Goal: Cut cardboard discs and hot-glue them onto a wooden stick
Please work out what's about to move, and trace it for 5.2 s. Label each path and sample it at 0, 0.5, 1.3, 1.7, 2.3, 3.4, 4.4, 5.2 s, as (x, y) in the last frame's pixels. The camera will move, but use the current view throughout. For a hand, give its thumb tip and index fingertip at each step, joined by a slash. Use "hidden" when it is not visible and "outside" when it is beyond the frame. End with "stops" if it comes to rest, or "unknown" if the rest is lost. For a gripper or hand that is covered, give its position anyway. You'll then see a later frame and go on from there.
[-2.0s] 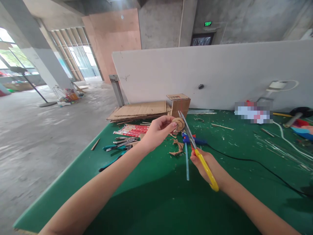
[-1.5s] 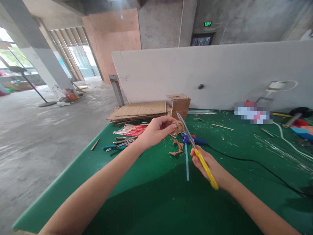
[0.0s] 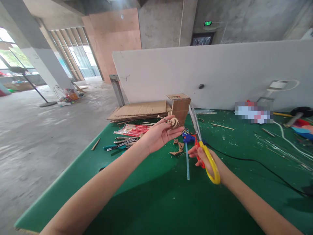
scissors with yellow and red handles: (202, 144) (198, 148) (198, 150) (198, 148) (198, 148) (200, 142) (225, 139) (229, 141)
larger cardboard disc: (175, 122) (178, 124) (179, 125) (179, 125) (174, 121) (173, 122) hidden (161, 121)
thin wooden stick: (165, 119) (170, 125) hidden hidden (166, 128) (168, 124) hidden hidden
cardboard scraps: (178, 148) (178, 148) (178, 148) (178, 148) (178, 148) (178, 148) (178, 148) (162, 154)
left hand: (173, 125)/(174, 118) (176, 125)/(174, 119) (179, 126)/(176, 121) (179, 127)/(176, 121) (176, 124)/(173, 116) (172, 131)/(169, 124) (168, 149)/(167, 146) (162, 125)/(167, 116)
right hand: (195, 147)/(190, 153) (191, 153)/(190, 157) (191, 154)/(195, 161) (191, 152)/(199, 160) (192, 153)/(193, 155) (194, 146)/(200, 151) (225, 136)/(230, 130) (171, 156)/(167, 156)

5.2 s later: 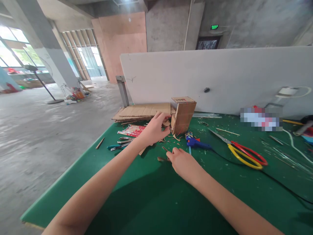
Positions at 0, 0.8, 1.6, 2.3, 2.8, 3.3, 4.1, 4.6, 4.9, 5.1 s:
larger cardboard disc: (166, 123) (165, 124) (170, 124) (178, 128) (182, 129) (178, 130) (172, 132) (170, 130) (168, 127) (164, 129)
thin wooden stick: hidden hidden hidden (181, 128) (185, 129) (188, 130) (177, 133) (177, 131) (177, 129) (172, 133)
left hand: (167, 128)/(172, 118) (166, 127)/(171, 122) (173, 130)/(173, 125) (180, 133)/(178, 124) (178, 132)/(179, 125) (182, 134)/(179, 125) (177, 138)/(177, 137) (171, 134)/(174, 132) (170, 131)/(174, 129) (166, 136)/(171, 136)
right hand: (175, 160)/(170, 159) (180, 140)/(182, 141) (204, 130)/(207, 129) (184, 130)/(182, 135) (187, 131)/(186, 137) (189, 132)/(186, 134) (183, 135)/(184, 143) (183, 133)/(191, 144) (184, 134)/(188, 143) (190, 140)/(182, 142)

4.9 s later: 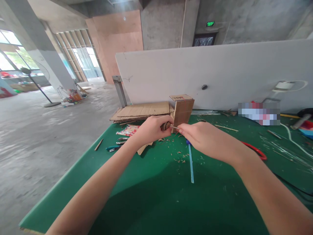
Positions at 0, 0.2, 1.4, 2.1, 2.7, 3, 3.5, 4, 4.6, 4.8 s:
larger cardboard disc: (167, 125) (163, 127) (158, 118) (177, 124) (181, 143) (181, 143) (181, 136) (182, 135) (183, 138) (180, 138)
smaller cardboard disc: hidden hidden hidden (175, 124) (177, 130) (178, 132) (180, 136) (181, 135) hidden hidden
thin wooden stick: (175, 127) (170, 131) (187, 147) (184, 158) (192, 139) (188, 138) (185, 143) stops
left hand: (168, 129)/(173, 127) (164, 135)/(170, 134) (159, 122)/(164, 113) (179, 128)/(177, 127) (172, 142)/(180, 142) (173, 141)/(181, 142) (178, 137)/(179, 132) (178, 135)/(178, 135) (180, 138)/(178, 139) (179, 136)/(179, 136)
right hand: (183, 131)/(187, 141) (189, 138)/(181, 140) (198, 150)/(192, 149) (188, 158)/(191, 165) (202, 140)/(200, 142) (198, 140)/(197, 142) (188, 145)/(187, 155) (187, 146)/(186, 154) (189, 146)/(188, 154) (187, 145)/(186, 145)

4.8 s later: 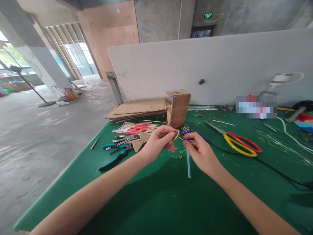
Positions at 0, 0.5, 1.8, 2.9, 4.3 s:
larger cardboard disc: (176, 134) (181, 137) (185, 144) (184, 144) (176, 130)
thin wooden stick: (181, 138) (184, 142) (186, 148) hidden (177, 126)
left hand: (175, 132)/(175, 132) (178, 137)/(181, 135) (184, 142)/(184, 142) (182, 143)/(182, 144) (177, 142)/(174, 143)
right hand: (183, 141)/(183, 141) (185, 145)/(187, 152) (186, 147)/(188, 155) (184, 146)/(190, 160) (197, 136)/(196, 127)

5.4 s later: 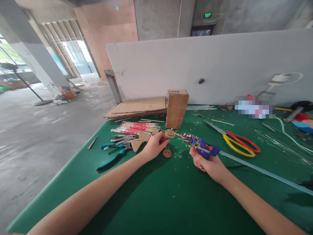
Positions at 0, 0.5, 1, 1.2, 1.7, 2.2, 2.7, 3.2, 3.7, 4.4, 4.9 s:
right hand: (189, 152)/(192, 155) (186, 155)/(190, 160) (187, 157)/(189, 158) (186, 157)/(190, 161) (186, 156)/(192, 161) (186, 154)/(190, 160) (186, 154)/(191, 161) (187, 154)/(193, 161) (187, 153)/(193, 161) (187, 154)/(194, 163) (186, 153)/(195, 163)

